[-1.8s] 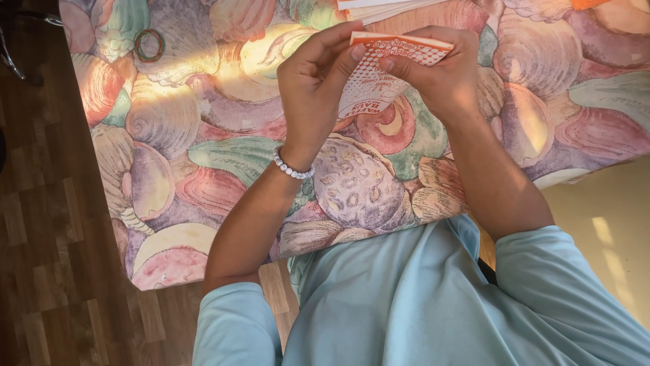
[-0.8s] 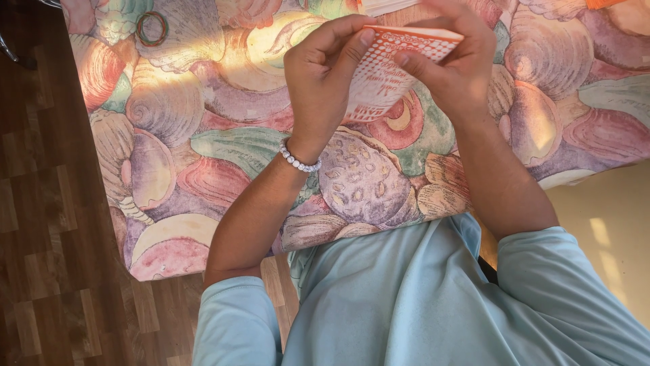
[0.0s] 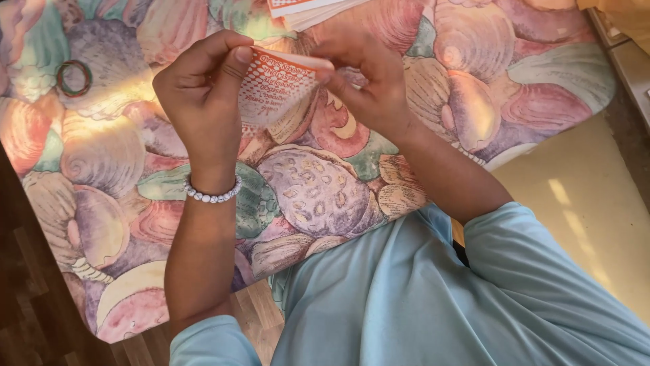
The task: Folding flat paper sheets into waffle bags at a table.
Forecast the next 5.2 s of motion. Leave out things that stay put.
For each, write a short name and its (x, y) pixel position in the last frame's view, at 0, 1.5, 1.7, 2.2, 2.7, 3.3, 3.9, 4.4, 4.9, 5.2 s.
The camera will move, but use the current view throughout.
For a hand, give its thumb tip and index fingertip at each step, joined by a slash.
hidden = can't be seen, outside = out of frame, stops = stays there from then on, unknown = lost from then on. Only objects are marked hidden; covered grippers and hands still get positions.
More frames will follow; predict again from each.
folded orange and white waffle bag: (276, 83) (277, 101) (275, 101) (311, 108) (331, 104) (312, 57) (363, 110) (362, 114) stops
left hand: (249, 47)/(247, 42) (235, 49)/(232, 46) (232, 53)/(226, 50) (264, 61)/(263, 60) (284, 68)/(285, 62) (284, 67)/(283, 67) (325, 146)/(327, 139) (334, 158)/(325, 144) (335, 162)/(327, 135) (335, 165)/(332, 132)
right hand: (317, 70)/(328, 36) (332, 72)/(339, 64) (335, 79)/(341, 74) (350, 51)/(353, 46) (341, 36)/(344, 32) (301, 84)/(314, 91) (347, 158)/(354, 155) (350, 154)/(347, 155) (389, 138)/(385, 137) (373, 151)/(371, 152)

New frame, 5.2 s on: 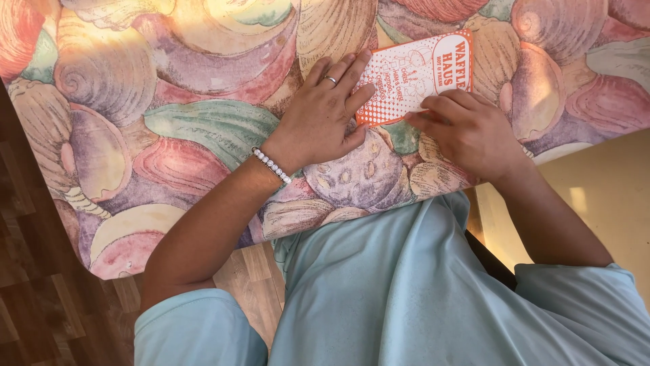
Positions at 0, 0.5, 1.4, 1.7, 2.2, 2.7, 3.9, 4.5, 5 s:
folded orange and white waffle bag: (411, 79) (411, 81) (409, 78) (410, 75) (411, 76) (411, 77) (484, 5) hidden hidden
left hand: (368, 128)/(371, 89) (364, 124)/(386, 80) (366, 123)/(384, 79) (367, 120)/(389, 81) (371, 125)/(373, 85) (371, 126)/(372, 78) outside outside outside
right hand: (416, 119)/(412, 121) (451, 105)/(434, 105) (464, 38)/(445, 38) (438, 105)/(420, 92) (471, 105)/(450, 109) (390, 64)/(373, 46) (515, 29)/(510, 36) unknown

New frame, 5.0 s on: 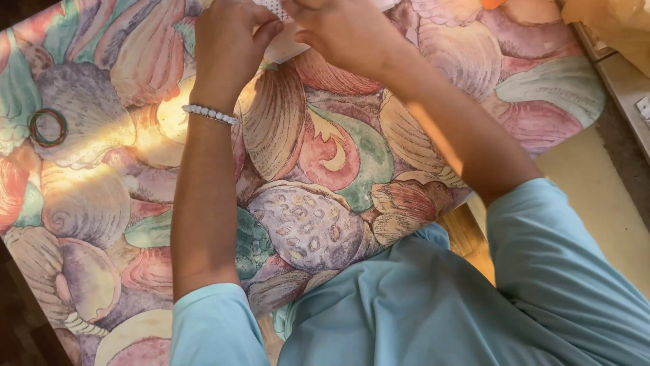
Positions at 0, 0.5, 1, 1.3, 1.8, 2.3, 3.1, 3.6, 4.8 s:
flat printed waffle paper sheet: (282, 12) (284, 14) (280, 8) (278, 9) (271, 7) (274, 6) (272, 14) (266, 24) outside
left hand: (281, 25)/(273, 39) (276, 17)/(245, 3) (280, 29)/(260, 36) (276, 31)/(255, 9) (280, 34)/(238, 26) (275, 36)/(264, 36) (262, 29)/(240, 3) (269, 49)/(262, 41) (259, 3)/(232, 8)

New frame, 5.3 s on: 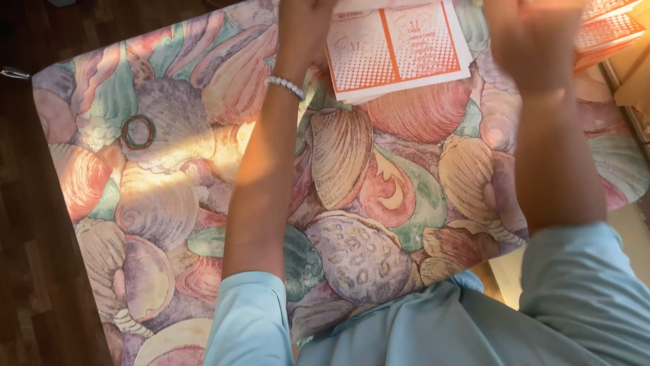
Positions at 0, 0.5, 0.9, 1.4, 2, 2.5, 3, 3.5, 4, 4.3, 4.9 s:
flat printed waffle paper sheet: (381, 3) (336, 24) (360, 105) (379, 161) (382, 167) (380, 155) (380, 152) (378, 168) (379, 199) (404, 245) (382, 228)
left hand: (349, 7)/(326, 28) outside/(254, 27) (282, 83)/(273, 101) (312, 166)/(315, 171) (311, 192)/(319, 195) (312, 182)/(316, 189) (311, 180)/(315, 179) (311, 183)/(317, 178) (325, 216)/(327, 217) (309, 237)/(296, 211) (320, 200)/(321, 201)
right hand: outside/(534, 17) (405, 15)/(406, 15) (400, 82)/(415, 47) (412, 139)/(423, 116) (416, 150)/(430, 119) (410, 153)/(422, 134) (413, 146)/(428, 128) (434, 175)/(534, 142) (377, 151)/(397, 158) (367, 198)/(377, 192) (348, 192)/(359, 186)

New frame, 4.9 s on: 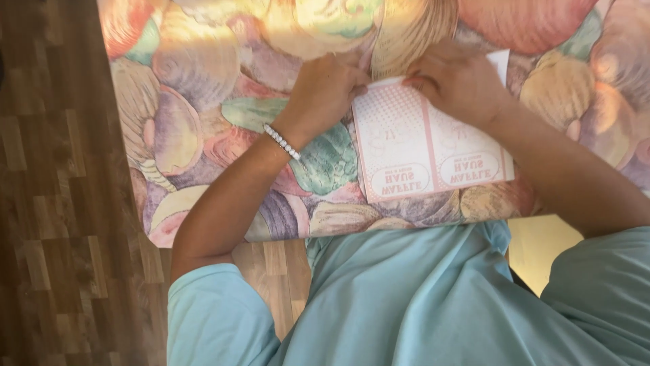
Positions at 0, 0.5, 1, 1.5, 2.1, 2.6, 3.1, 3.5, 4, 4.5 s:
left hand: (369, 86)/(370, 89) (369, 65)/(360, 89) (364, 77)/(368, 84) (356, 86)/(370, 81) (360, 85)/(357, 93) (367, 81)/(349, 97) (364, 83)/(359, 87) (365, 103)/(386, 83) (380, 115)/(380, 82) (376, 111)/(402, 75)
right hand: (402, 83)/(416, 81) (421, 72)/(414, 71) (428, 68)/(418, 75) (423, 75)/(405, 80) (428, 86)/(411, 86) (424, 86)/(384, 81) (426, 88)/(377, 84) (416, 94)/(401, 90) (437, 79)/(433, 80) (457, 76)/(447, 85)

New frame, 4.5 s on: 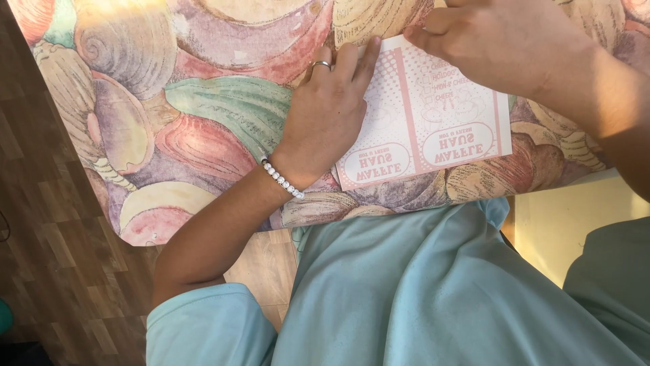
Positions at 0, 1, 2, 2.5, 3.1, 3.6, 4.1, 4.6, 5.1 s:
left hand: (349, 82)/(376, 35) (371, 73)/(398, 28) (374, 70)/(412, 30) (378, 69)/(422, 21) (378, 66)/(426, 20) (385, 65)/(420, 22) (334, 78)/(351, 49) (338, 70)/(349, 60) (404, 82)/(403, 17)
right hand: (449, 28)/(437, 41) (475, 26)/(464, 34) unknown

